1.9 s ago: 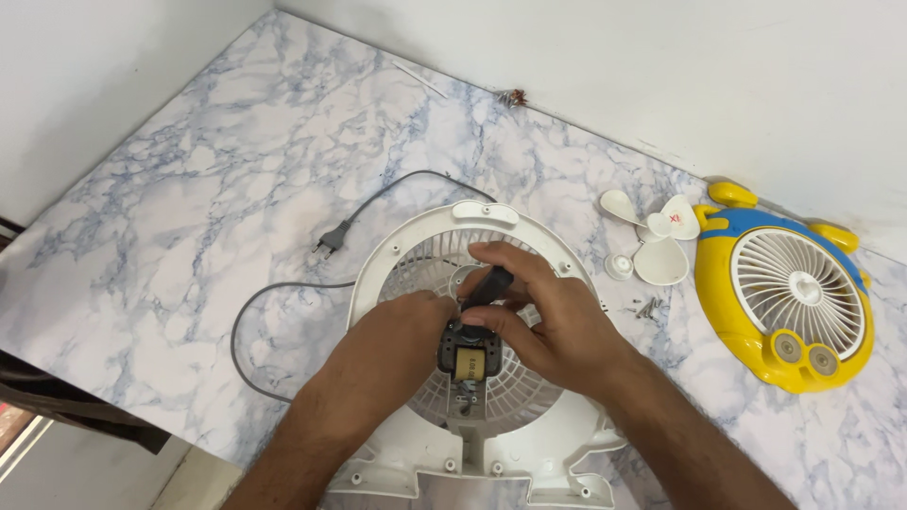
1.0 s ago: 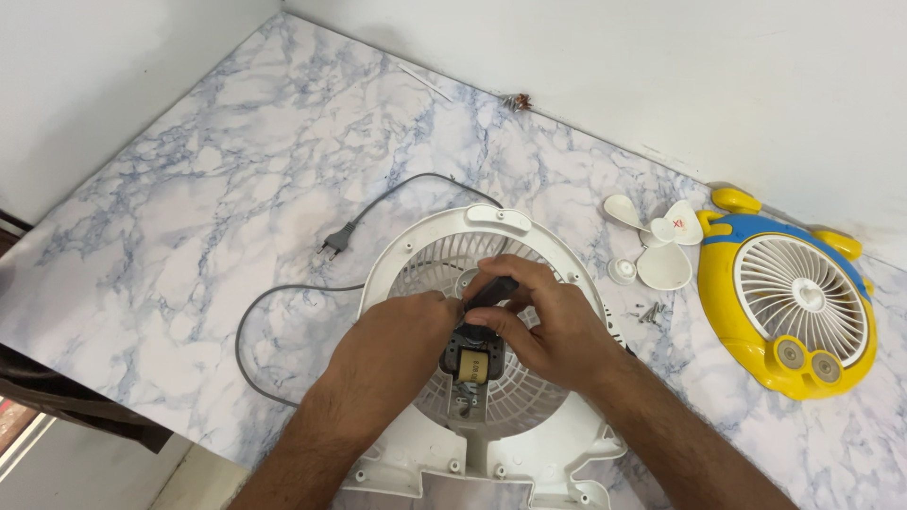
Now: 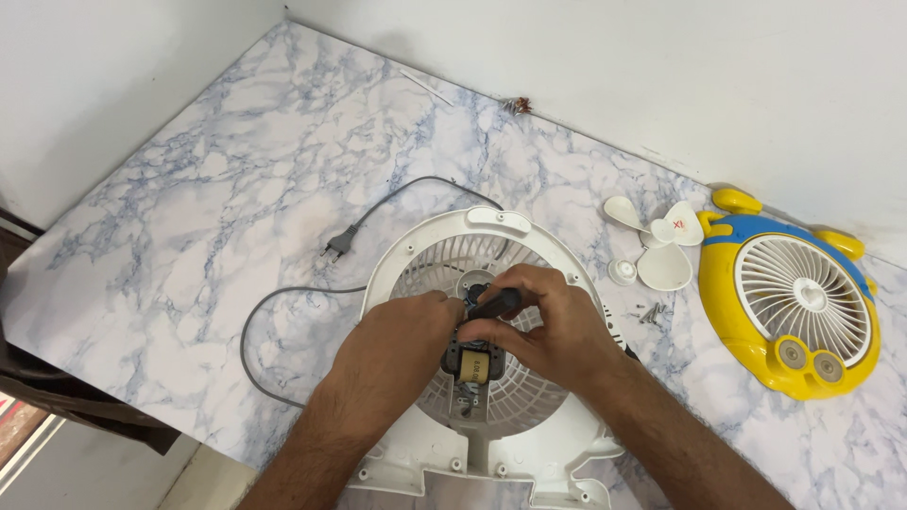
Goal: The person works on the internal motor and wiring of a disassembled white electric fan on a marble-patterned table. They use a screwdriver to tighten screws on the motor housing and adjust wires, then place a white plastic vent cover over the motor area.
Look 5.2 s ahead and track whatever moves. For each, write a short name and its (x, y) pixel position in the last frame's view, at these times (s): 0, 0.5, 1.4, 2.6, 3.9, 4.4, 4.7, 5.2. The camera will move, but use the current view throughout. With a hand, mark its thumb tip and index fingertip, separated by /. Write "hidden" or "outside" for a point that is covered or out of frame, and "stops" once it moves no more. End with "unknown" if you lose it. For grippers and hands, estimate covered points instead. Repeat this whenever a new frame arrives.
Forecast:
black-handled screwdriver: (495, 305) (482, 303) (517, 277) (527, 308) (519, 318) (553, 296) (560, 291) (518, 317)
left hand: (440, 331)/(441, 327) (433, 334)/(439, 330) (431, 335)/(447, 319) (460, 348)/(484, 311) (462, 345)/(473, 317) (454, 347)/(485, 287) (444, 353)/(451, 327) (435, 346)/(442, 335)
right hand: (472, 338)/(487, 302) (471, 332)/(481, 277) (505, 293)/(512, 231) (521, 336)/(521, 280) (525, 334)/(509, 297) (549, 314)/(564, 250) (549, 315)/(542, 290) (490, 335)/(476, 321)

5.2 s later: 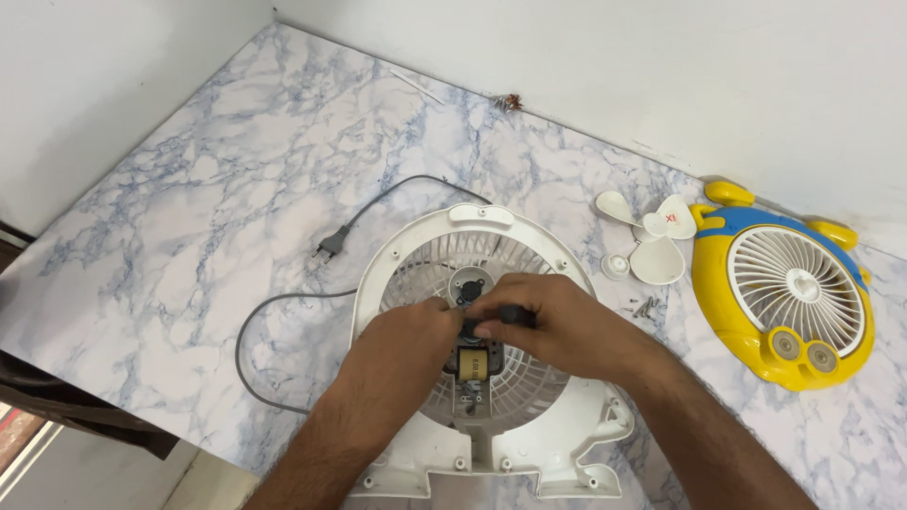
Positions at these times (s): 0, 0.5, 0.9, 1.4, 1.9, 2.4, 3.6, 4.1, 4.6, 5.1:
black-handled screwdriver: (512, 315) (509, 319) (551, 307) (519, 328) (512, 332) (512, 336) (511, 335) (550, 274) (531, 288) (528, 291)
left hand: (429, 345)/(436, 334) (433, 340)/(443, 327) (442, 351)/(453, 321) (438, 344)/(448, 330) (436, 344)/(444, 327) (432, 345)/(442, 329) (435, 343)/(443, 329) (456, 345)/(473, 315) (449, 339)/(468, 321) (446, 343)/(463, 320)
right hand: (483, 333)/(469, 319) (487, 334)/(476, 319) (503, 317)/(492, 305) (497, 338)/(478, 322) (498, 348)/(476, 298) (499, 349)/(483, 306) (501, 349)/(483, 304) (531, 299)/(513, 265) (531, 305)/(524, 272) (529, 309)/(517, 277)

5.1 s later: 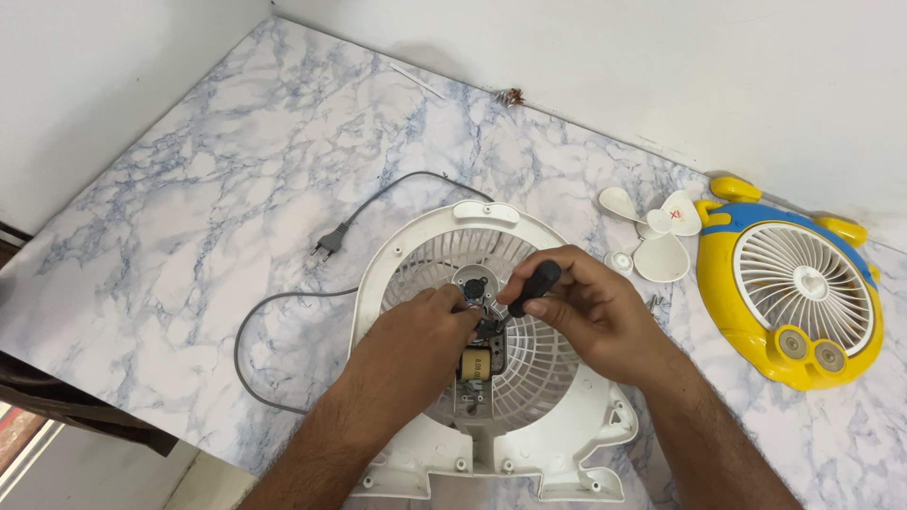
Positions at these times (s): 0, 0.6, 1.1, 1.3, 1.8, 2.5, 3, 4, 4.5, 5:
black-handled screwdriver: (531, 290) (529, 296) (516, 321) (516, 323) (523, 319) (531, 326) (527, 328) (525, 329) (525, 330) (522, 324)
left hand: (449, 343)/(465, 319) (457, 340)/(472, 318) (455, 343)/(475, 320) (459, 341)/(477, 320) (453, 344)/(475, 321) (474, 342)/(478, 325) (450, 346)/(467, 330) (422, 309)/(429, 285) (413, 318)/(434, 289) (391, 322)/(431, 294)
right hand: (532, 308)/(520, 276) (532, 317)/(514, 272) (515, 344)/(499, 302) (522, 329)/(500, 301) (514, 341)/(513, 303) (553, 348)/(538, 304) (569, 349)/(529, 330) (576, 347)/(544, 322) (575, 352)/(556, 332) (539, 357)/(544, 309)

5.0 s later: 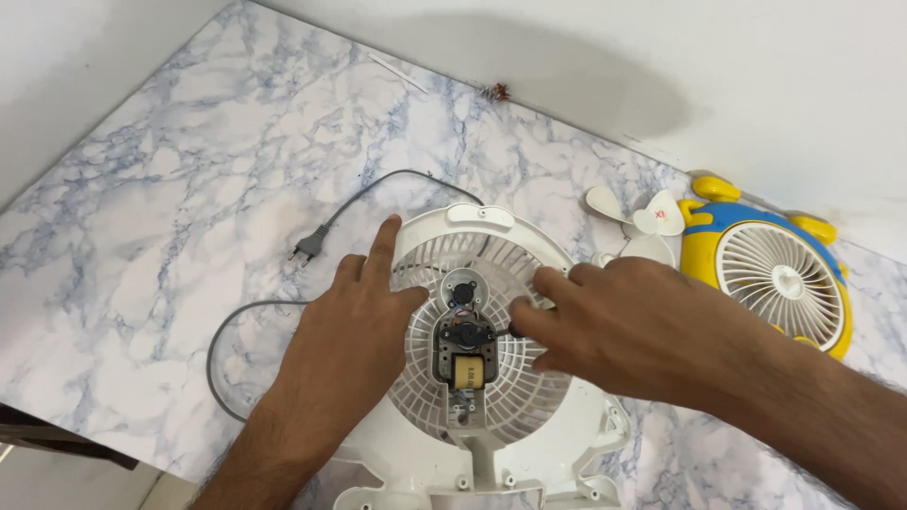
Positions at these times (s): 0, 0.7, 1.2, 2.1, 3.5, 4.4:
black-handled screwdriver: (519, 330) (517, 329) (515, 329) (532, 328) (478, 321) (478, 318)
left hand: (378, 328)/(420, 298) (383, 326)/(419, 304) (383, 322)/(396, 312) (386, 313)/(386, 316) (414, 352)/(435, 330) (403, 297)/(413, 274)
right hand: (537, 366)/(540, 315) (512, 340)/(548, 324) (559, 333)/(528, 312) (534, 342)/(557, 326) (498, 338)/(478, 303) (496, 335)/(474, 302)

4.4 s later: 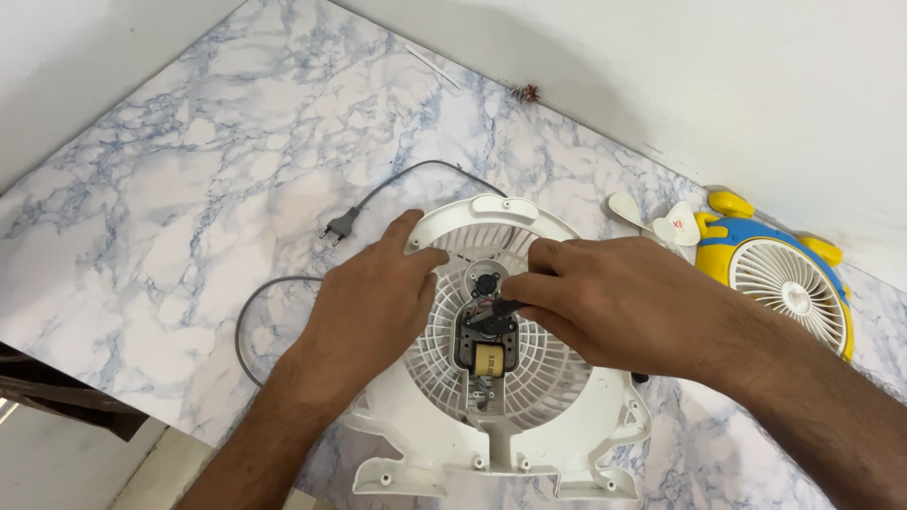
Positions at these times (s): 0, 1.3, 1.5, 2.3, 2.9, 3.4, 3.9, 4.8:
black-handled screwdriver: (506, 306) (508, 316) (513, 305) (503, 313) (509, 317) (502, 313) (588, 259) (543, 251)
left hand: (427, 282)/(436, 261) (421, 269)/(442, 231) (418, 269)/(440, 233) (416, 270)/(440, 232) (416, 271)/(441, 231) (415, 272)/(440, 232) (457, 279)/(475, 226) (473, 322)/(467, 304)
right hand: (523, 323)/(502, 290) (521, 341)/(558, 318) (526, 321)/(515, 279) (506, 334)/(537, 306) (519, 336)/(545, 312) (493, 329)/(529, 306) (573, 274)/(581, 255) (534, 257)/(539, 241)

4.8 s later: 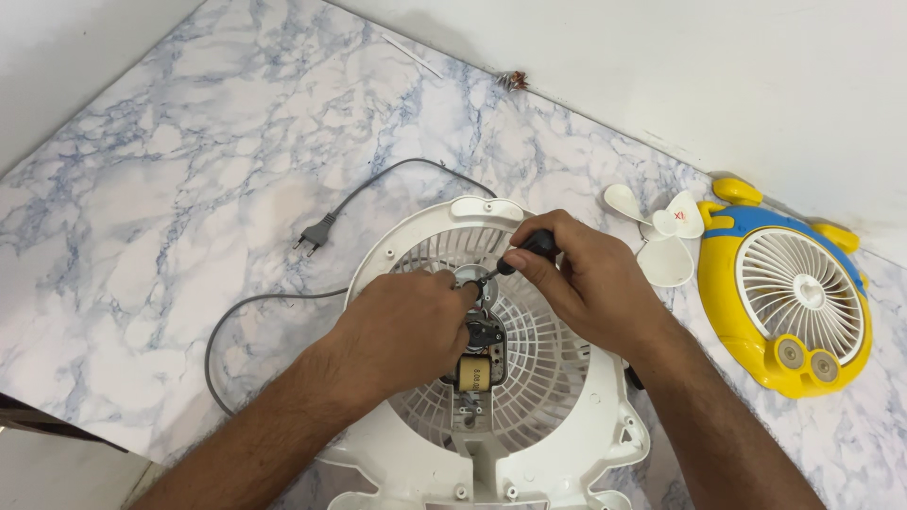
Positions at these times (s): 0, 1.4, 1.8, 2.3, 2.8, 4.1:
black-handled screwdriver: (524, 254) (530, 257) (534, 254) (515, 258) (510, 263) (504, 279)
left hand: (456, 330)/(450, 310) (456, 330)/(453, 301) (456, 331)/(450, 305) (457, 334)/(448, 315) (461, 334)/(449, 317) (426, 283)/(452, 252)
right hand: (514, 260)/(520, 242) (523, 262)/(525, 229) (528, 253)/(531, 220) (507, 283)/(503, 222) (506, 277)/(493, 238) (504, 297)/(501, 251)

